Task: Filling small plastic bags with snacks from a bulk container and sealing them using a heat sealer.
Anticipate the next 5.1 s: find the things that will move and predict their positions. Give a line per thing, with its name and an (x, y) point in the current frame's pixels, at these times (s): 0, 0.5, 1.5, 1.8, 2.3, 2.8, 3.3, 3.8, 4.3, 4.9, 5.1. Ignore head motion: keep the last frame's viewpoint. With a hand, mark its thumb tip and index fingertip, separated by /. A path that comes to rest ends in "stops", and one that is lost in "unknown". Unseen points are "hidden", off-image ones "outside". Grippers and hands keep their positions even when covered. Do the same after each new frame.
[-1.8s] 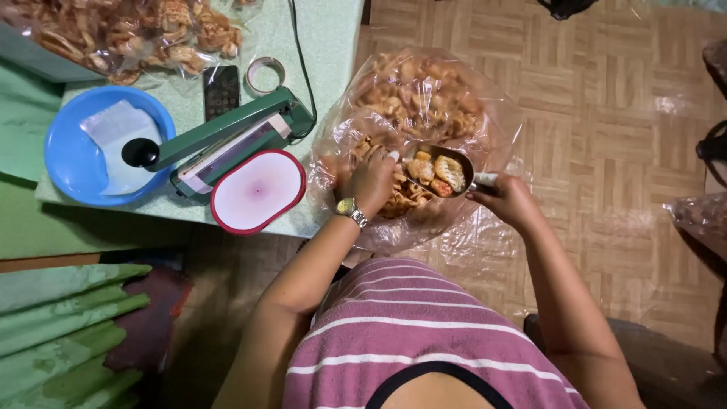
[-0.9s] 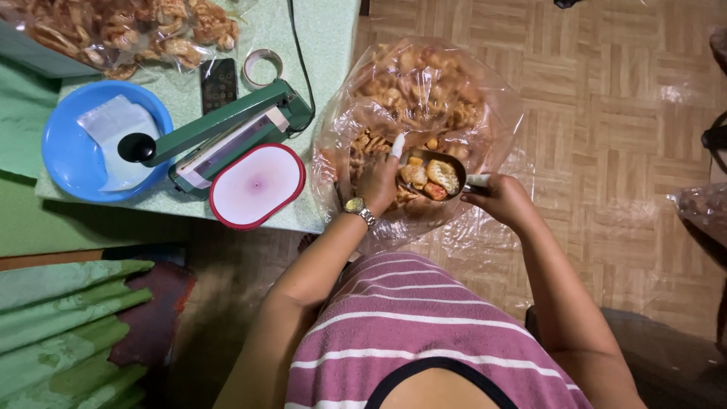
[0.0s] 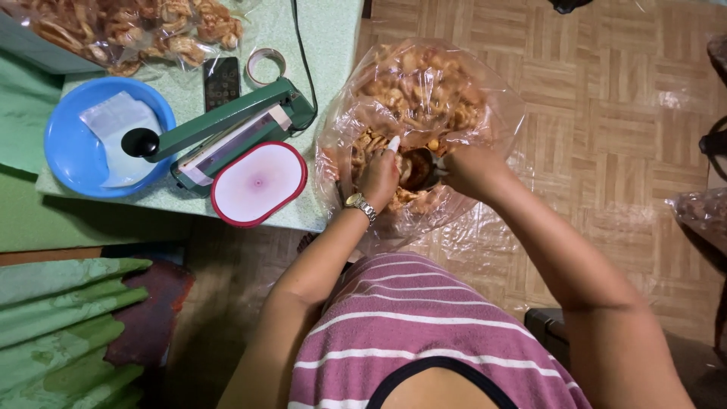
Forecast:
metal scoop: (418, 169) (420, 155) (415, 170) (406, 166) stops
small clear plastic bag: (396, 169) (399, 164) (374, 152) (377, 154) (387, 162) (398, 180) (385, 178) (339, 157) (335, 160) (374, 157) (372, 155)
left hand: (394, 166)/(395, 165) (410, 159)/(412, 154) (366, 156)/(359, 159) (369, 158)/(363, 161) (388, 170)/(382, 171) (400, 187)/(395, 184) (379, 176)/(368, 149) (323, 159)/(317, 143) (324, 173)/(309, 142) (363, 181)/(352, 148) (366, 178)/(351, 145)
right hand: (445, 189)/(455, 181) (451, 168)/(453, 169) (438, 195)/(453, 194) (425, 180)/(433, 172) (394, 170)/(395, 141) (393, 177)/(398, 168) (417, 167)/(430, 133) (404, 175)/(409, 170) (394, 197)/(402, 165) (427, 149)/(470, 112) (414, 164)/(446, 126)

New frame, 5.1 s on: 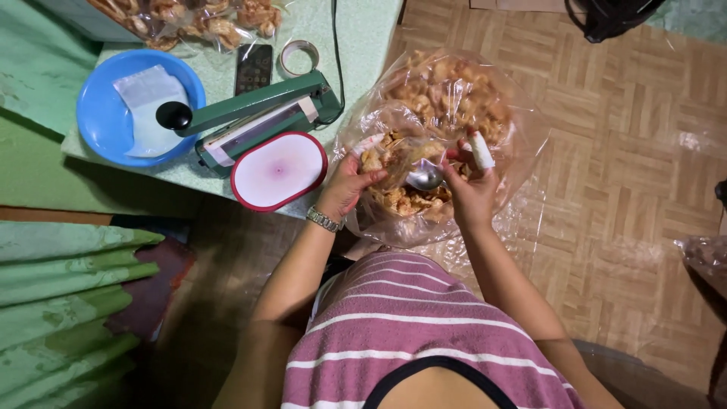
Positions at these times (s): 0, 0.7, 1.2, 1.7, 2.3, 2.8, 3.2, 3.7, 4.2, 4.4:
small clear plastic bag: (396, 156) (398, 167) (399, 168) (393, 170) (330, 151) (322, 155) (328, 150) (340, 156) stops
left hand: (386, 178)/(376, 144) (383, 182)/(371, 135) (385, 186)/(377, 140) (377, 191)/(373, 153) (315, 160)/(319, 133) (310, 163)/(307, 138) (312, 158)/(311, 135) (326, 156)/(326, 144) (323, 151)/(322, 148) (325, 159)/(325, 145)
right hand: (438, 170)/(474, 137) (438, 195)/(453, 149) (431, 192)/(446, 145) (430, 184)/(432, 142) (398, 190)/(406, 185) (387, 210)/(386, 183) (438, 159)/(462, 132) (406, 157)/(416, 124) (392, 164)/(398, 132) (375, 175)/(384, 133)

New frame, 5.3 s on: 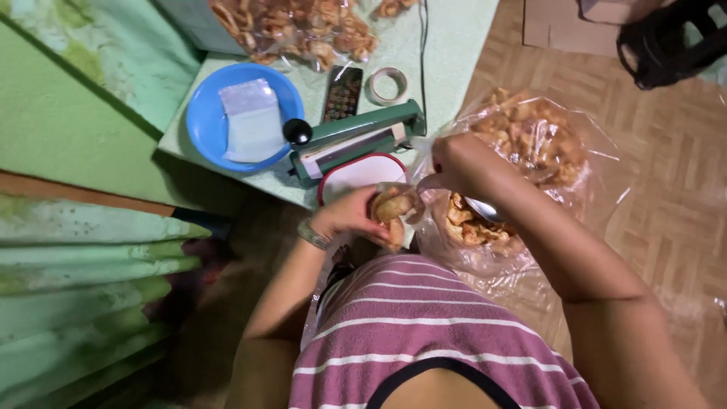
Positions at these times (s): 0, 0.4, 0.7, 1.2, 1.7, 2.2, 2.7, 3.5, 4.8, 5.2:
small clear plastic bag: (395, 209) (371, 180) (374, 167) (354, 175) (361, 171) (362, 174) (352, 181) (334, 173) (359, 170) (359, 170)
left hand: (387, 243)/(401, 197) (375, 216)/(357, 180) (392, 202)/(368, 157) (349, 182)/(330, 160) (346, 175)/(340, 160) (356, 167)/(350, 156) (336, 175)/(323, 159) (290, 161)/(276, 153) (295, 93)/(285, 104) (294, 93)/(286, 107)
right hand: (419, 196)/(439, 179) (392, 187)/(393, 153) (382, 205)/(386, 146) (363, 179)/(367, 152) (359, 165)/(362, 138) (364, 172)/(358, 136) (354, 178)/(345, 149) (306, 124)/(316, 124) (342, 109)/(350, 113) (342, 107)/(351, 110)

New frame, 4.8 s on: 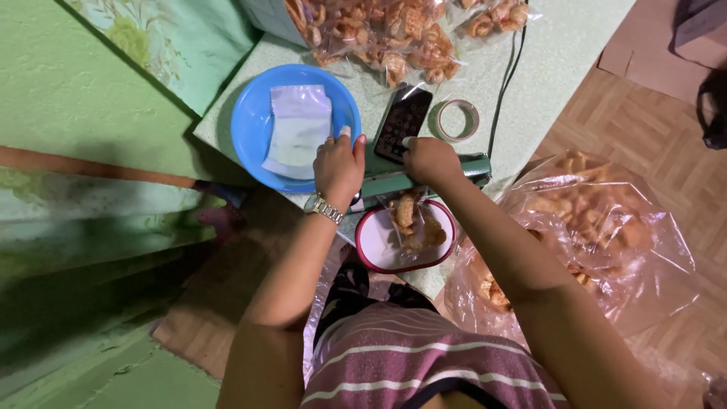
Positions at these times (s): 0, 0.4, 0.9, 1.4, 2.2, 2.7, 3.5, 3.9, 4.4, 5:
small clear plastic bag: (408, 219) (408, 219) (408, 219) (408, 219) (421, 250) (437, 263) hidden hidden hidden hidden
left hand: (363, 136)/(346, 138) (361, 136)/(346, 141) (367, 141)/(352, 147) (320, 191)/(327, 176) (432, 284)/(414, 250) (287, 223)/(283, 209) (380, 146)/(385, 121) (400, 142)/(413, 100) (405, 157)/(416, 112) (315, 187)/(301, 183)
right hand: (407, 157)/(413, 158) (409, 156)/(416, 158) (425, 147)/(423, 141) (430, 230)/(445, 229) (418, 299)/(440, 254) (454, 300)/(444, 262) (491, 221)/(497, 191) (521, 272)/(531, 245) (506, 255)/(515, 228) (494, 242)/(501, 217)

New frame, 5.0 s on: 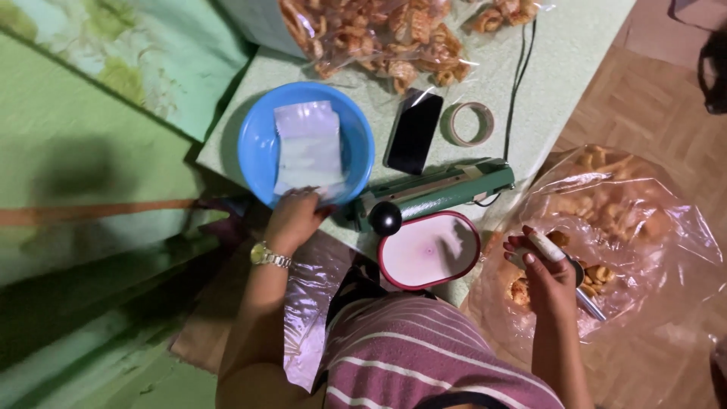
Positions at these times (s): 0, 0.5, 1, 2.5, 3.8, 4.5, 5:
metal scoop: (568, 273) (568, 273) (562, 271) (550, 281) (523, 270) (618, 293) (617, 293)
small clear plastic bag: (309, 170) (311, 173) (310, 185) (542, 291) (583, 284) (577, 264) (573, 262)
left hand: (335, 212)/(319, 207) (313, 186)/(312, 171) (309, 190)/(293, 183) (529, 294)/(542, 270) (579, 285)/(583, 278) (563, 273)/(563, 269) (562, 270)/(563, 259)
right hand: (527, 257)/(531, 229) (525, 285)/(531, 261) (582, 315)/(581, 307) (570, 313)/(569, 312) (545, 298)/(551, 293) (635, 340)/(644, 332) (633, 339)/(643, 330)

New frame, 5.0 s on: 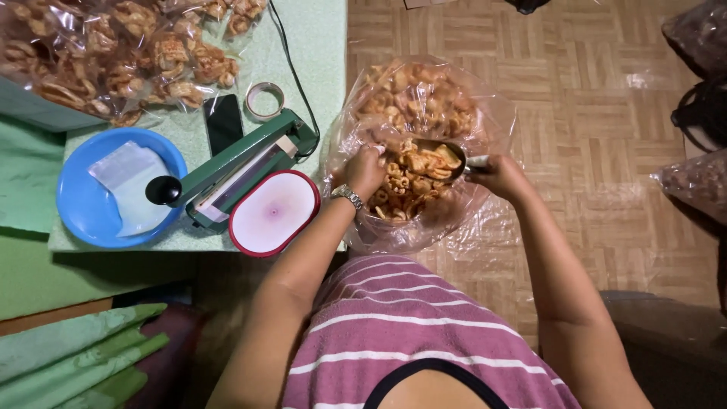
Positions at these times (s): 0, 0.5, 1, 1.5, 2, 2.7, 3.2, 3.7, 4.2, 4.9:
metal scoop: (440, 160) (432, 172) (427, 169) (417, 169) (433, 173) (425, 181) (429, 173) (436, 167) (419, 187) (413, 187)
small clear plastic bag: (389, 156) (393, 166) (393, 168) (393, 170) (390, 166) (382, 170) (380, 165) (399, 163) (369, 164) (365, 164)
left hand: (383, 166)/(383, 159) (387, 169)/(389, 166) (385, 178)/(390, 159) (383, 181)/(388, 165) (377, 179)/(378, 164) (374, 181)/(371, 171) (374, 180)/(374, 166) (389, 180)/(394, 160) (359, 166)/(353, 160) (353, 163)/(355, 147)
right hand: (462, 186)/(470, 175) (462, 195)/(462, 180) (448, 187)/(468, 179) (438, 180)/(452, 172) (456, 200)/(472, 191) (439, 204)/(444, 193) (460, 200)/(462, 184) (474, 186)/(481, 190) (443, 208)/(449, 206) (441, 208)/(446, 199)

